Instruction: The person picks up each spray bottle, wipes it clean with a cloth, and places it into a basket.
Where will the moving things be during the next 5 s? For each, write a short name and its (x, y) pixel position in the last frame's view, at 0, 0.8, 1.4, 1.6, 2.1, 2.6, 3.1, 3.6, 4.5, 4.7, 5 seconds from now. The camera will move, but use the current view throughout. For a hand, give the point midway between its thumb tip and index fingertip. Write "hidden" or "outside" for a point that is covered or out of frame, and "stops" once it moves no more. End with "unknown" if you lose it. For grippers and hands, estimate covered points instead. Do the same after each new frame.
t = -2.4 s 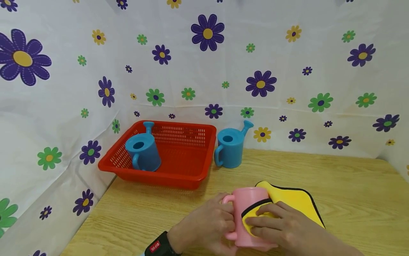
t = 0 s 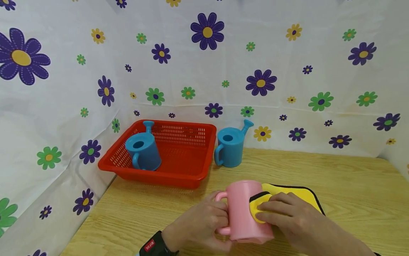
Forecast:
pink watering can: (246, 211) (240, 204) (240, 207) (240, 207) (248, 222) (253, 224) (253, 224) (250, 220) (243, 209) stops
yellow cloth with black trim: (286, 199) (278, 201) (278, 202) (278, 201) (267, 201) (275, 199) (278, 201) (277, 202) (284, 199) stops
left hand: (222, 230) (215, 224) (213, 226) (213, 227) (222, 240) (227, 244) (226, 245) (223, 239) (215, 227) stops
right hand: (250, 220) (250, 245) (250, 244) (251, 242) (255, 223) (264, 202) (266, 200) (265, 205) (261, 228) stops

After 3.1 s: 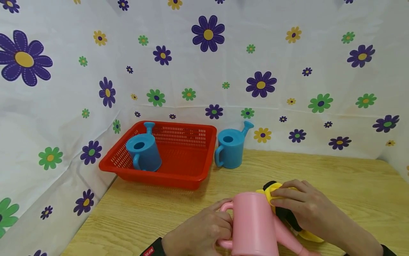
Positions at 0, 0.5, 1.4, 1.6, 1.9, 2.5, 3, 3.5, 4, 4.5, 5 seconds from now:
pink watering can: (254, 225) (251, 221) (243, 210) (243, 209) (243, 209) (246, 214) (246, 215) (239, 207) (237, 206) (239, 208) (247, 218)
yellow cloth with black trim: (279, 202) (277, 203) (284, 200) (284, 199) (284, 198) (277, 200) (284, 201) (287, 206) (288, 208) (289, 208) (291, 205)
left hand: (227, 245) (223, 239) (215, 228) (214, 228) (214, 227) (216, 233) (217, 233) (213, 227) (211, 224) (213, 227) (216, 235)
right hand: (266, 201) (265, 206) (261, 229) (260, 231) (261, 229) (260, 217) (264, 218) (279, 226) (281, 225) (278, 225) (262, 232)

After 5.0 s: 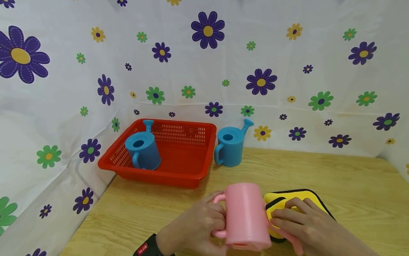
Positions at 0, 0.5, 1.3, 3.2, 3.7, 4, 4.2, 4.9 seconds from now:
pink watering can: (247, 216) (248, 217) (171, 140) (165, 152) stops
yellow cloth with black trim: (291, 203) (291, 203) (303, 218) (292, 214) (290, 206) (293, 217) (295, 226) (274, 201)
blue watering can: (231, 146) (231, 146) (231, 146) (232, 146) (233, 150) (249, 171) (251, 182) (258, 186)
left hand: (216, 233) (218, 234) (171, 159) (213, 148) (219, 157) (231, 169) (228, 170) (233, 179)
right hand: (262, 230) (269, 221) (293, 216) (292, 222) (283, 199) unknown

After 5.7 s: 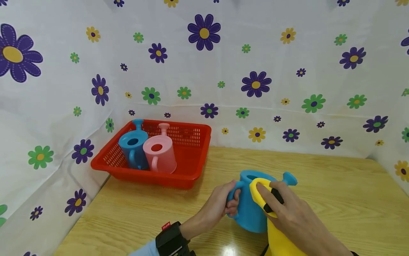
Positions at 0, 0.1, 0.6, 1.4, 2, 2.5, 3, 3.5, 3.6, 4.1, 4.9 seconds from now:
yellow cloth with black trim: (273, 217) (272, 217) (267, 216) (268, 210) (282, 206) (275, 207) (273, 209) (271, 206) (270, 204) (275, 218) (266, 204)
blue watering can: (254, 201) (253, 202) (252, 201) (250, 186) (249, 185) (251, 182) (250, 186) (251, 201) (251, 202) (251, 206) (249, 197)
left hand: (228, 186) (229, 187) (228, 187) (219, 178) (218, 175) (221, 178) (221, 179) (220, 186) (220, 187) (222, 189) (217, 187)
right hand: (252, 200) (252, 199) (249, 197) (237, 224) (266, 192) (238, 214) (236, 224) (244, 206) (246, 204) (250, 199) (240, 215)

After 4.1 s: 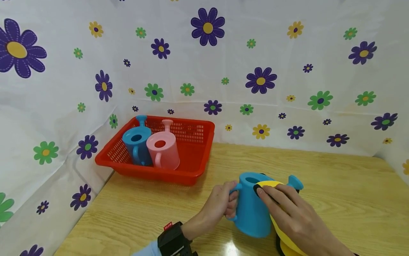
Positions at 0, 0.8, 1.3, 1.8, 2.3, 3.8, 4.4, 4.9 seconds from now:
yellow cloth with black trim: (279, 217) (270, 203) (271, 210) (271, 211) (270, 211) (275, 224) stops
blue watering can: (254, 204) (252, 195) (246, 187) (245, 188) (244, 190) (248, 205) stops
left hand: (225, 187) (220, 184) (212, 176) (210, 175) (210, 177) (216, 187) stops
right hand: (254, 197) (243, 213) (239, 231) (239, 235) (239, 237) (255, 207) (260, 203) (259, 206)

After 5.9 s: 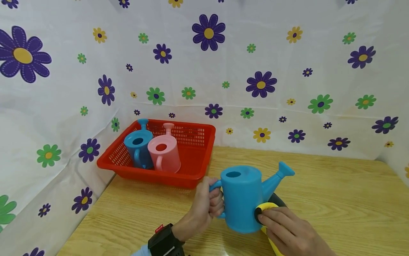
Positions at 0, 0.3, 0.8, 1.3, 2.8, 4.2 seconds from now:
yellow cloth with black trim: (268, 215) (267, 215) (270, 218) (269, 219) (288, 221) (283, 226)
blue watering can: (243, 199) (239, 193) (237, 189) (237, 190) (247, 205) (248, 210)
left hand: (207, 185) (203, 182) (201, 178) (200, 180) (210, 191) (211, 193)
right hand: (251, 220) (249, 222) (253, 221) (253, 220) (279, 191) (268, 198)

